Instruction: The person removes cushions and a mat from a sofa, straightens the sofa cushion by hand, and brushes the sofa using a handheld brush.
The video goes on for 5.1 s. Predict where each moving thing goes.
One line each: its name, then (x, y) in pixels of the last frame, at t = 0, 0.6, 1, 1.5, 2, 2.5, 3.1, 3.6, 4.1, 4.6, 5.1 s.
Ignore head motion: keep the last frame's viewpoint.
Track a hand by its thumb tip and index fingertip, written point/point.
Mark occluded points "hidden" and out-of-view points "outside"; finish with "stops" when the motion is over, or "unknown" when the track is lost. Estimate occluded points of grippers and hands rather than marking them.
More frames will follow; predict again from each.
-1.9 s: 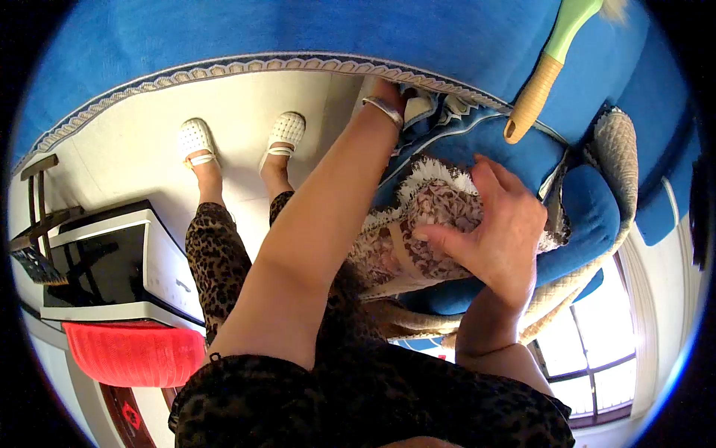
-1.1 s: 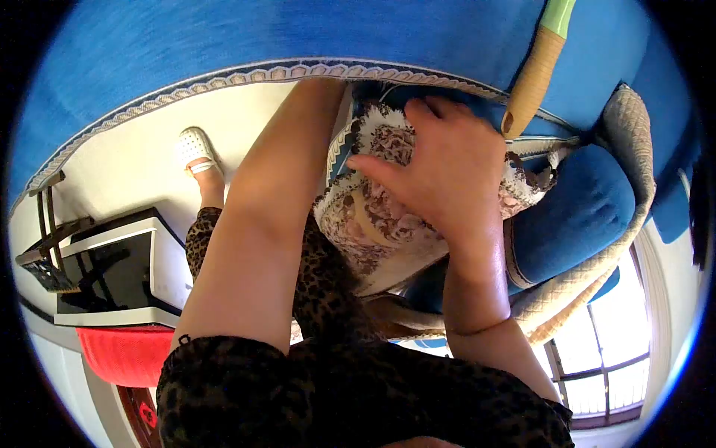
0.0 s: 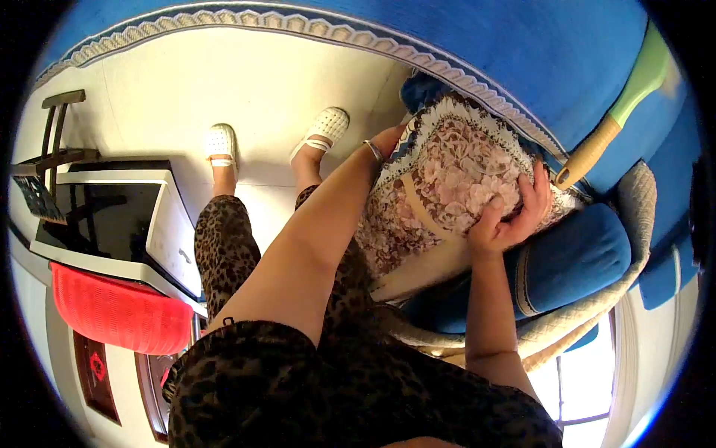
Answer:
pink floral quilted mat with lace trim: (431, 213) (407, 229) (397, 228) (381, 262) (365, 239) (388, 233) (397, 248) (377, 257) (392, 258) (433, 223) (442, 221)
blue seat cover with ruffled skirt: (418, 101) (414, 106) (432, 115) (434, 148) (419, 141) (415, 136) (363, 158) (382, 156) (390, 136) (422, 126) (399, 133)
left hand: (413, 137)/(415, 126) (394, 164)/(408, 142) (401, 182)/(411, 164) (408, 171)/(412, 162) (372, 171)/(375, 163) (375, 217)/(382, 211) (318, 188)/(323, 183) (341, 200)/(330, 185) (376, 171)/(375, 154) (448, 74)/(443, 65) (444, 48)/(438, 36)
right hand: (498, 195)/(522, 174) (499, 190)/(521, 172) (496, 188)/(520, 171) (366, 229)/(390, 211) (378, 245)/(387, 220) (441, 240)/(458, 222) (443, 240)/(457, 221) (440, 240)/(452, 221) (463, 245)/(483, 232) (539, 215)/(546, 207) (534, 214)/(543, 210)

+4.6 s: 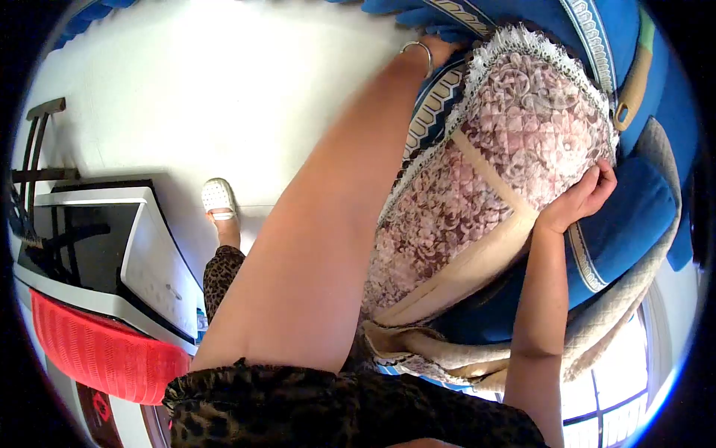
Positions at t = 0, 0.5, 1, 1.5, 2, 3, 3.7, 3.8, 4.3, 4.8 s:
pink floral quilted mat with lace trim: (475, 207) (490, 199) (491, 204) (488, 204) (476, 208) (462, 226) stops
blue seat cover with ruffled skirt: (434, 112) (405, 125) (393, 125) (368, 153) (360, 175) (369, 150) stops
left hand: (455, 49)/(447, 43) (445, 27)/(436, 17) (448, 35)/(441, 29) (446, 35)/(440, 34) (429, 96)/(415, 94) (317, 190)/(232, 114) unknown
right hand: (594, 167)/(597, 159) (591, 165)/(596, 160) (592, 166)/(596, 158) (586, 161)/(593, 156) (587, 162)/(592, 156) (588, 155)/(592, 148) (580, 161)/(595, 155) (580, 162)/(597, 155) unknown

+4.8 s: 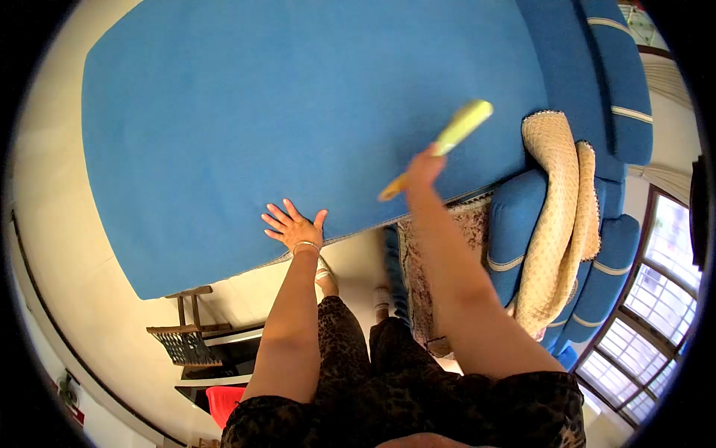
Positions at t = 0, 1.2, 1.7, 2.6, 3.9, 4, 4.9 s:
green hand brush with tan grip: (445, 142) (450, 150) (369, 189) (309, 85) (138, 98) (104, 164) (86, 106)
left hand: (324, 212)/(281, 200) (278, 233)/(231, 208) (240, 263)/(195, 231) (243, 248)/(200, 232) (145, 243)/(121, 229) unknown
right hand: (420, 147)/(419, 152) (427, 175)/(422, 184) (376, 232)/(378, 233) (296, 96)/(293, 113) (128, 105)/(136, 114) (98, 178)/(113, 175) (86, 122)/(92, 127)

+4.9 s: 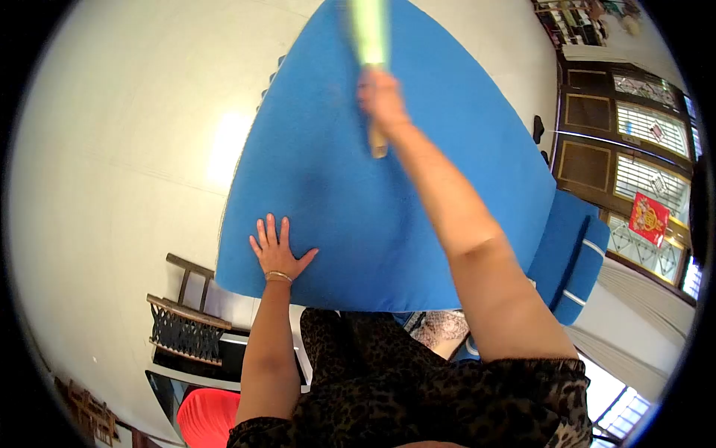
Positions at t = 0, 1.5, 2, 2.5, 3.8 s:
green hand brush with tan grip: (373, 58) (269, 258) (256, 337) (343, 296) (376, 359)
left hand: (313, 251)/(282, 217) (301, 255)/(270, 237) (292, 349)/(279, 337) (297, 381)/(284, 369) (352, 356)/(341, 345)
right hand: (368, 80)/(362, 91) (276, 249)/(290, 247) (273, 348)/(283, 336) (338, 324)/(344, 318) (382, 368)/(375, 378)

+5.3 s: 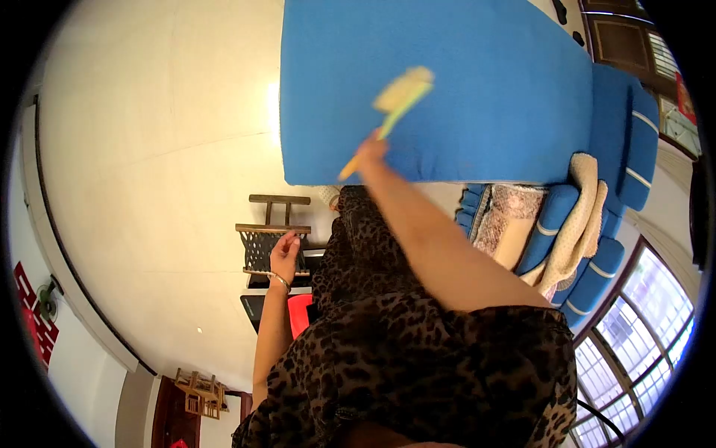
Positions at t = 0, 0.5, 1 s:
green hand brush with tan grip: (392, 118) (406, 61) (337, 69)
left hand: (296, 240)/(294, 233) (269, 197)/(268, 190) (242, 154)/(246, 148)
right hand: (377, 131)/(373, 138) (404, 98)/(396, 102) (330, 87)/(323, 99)

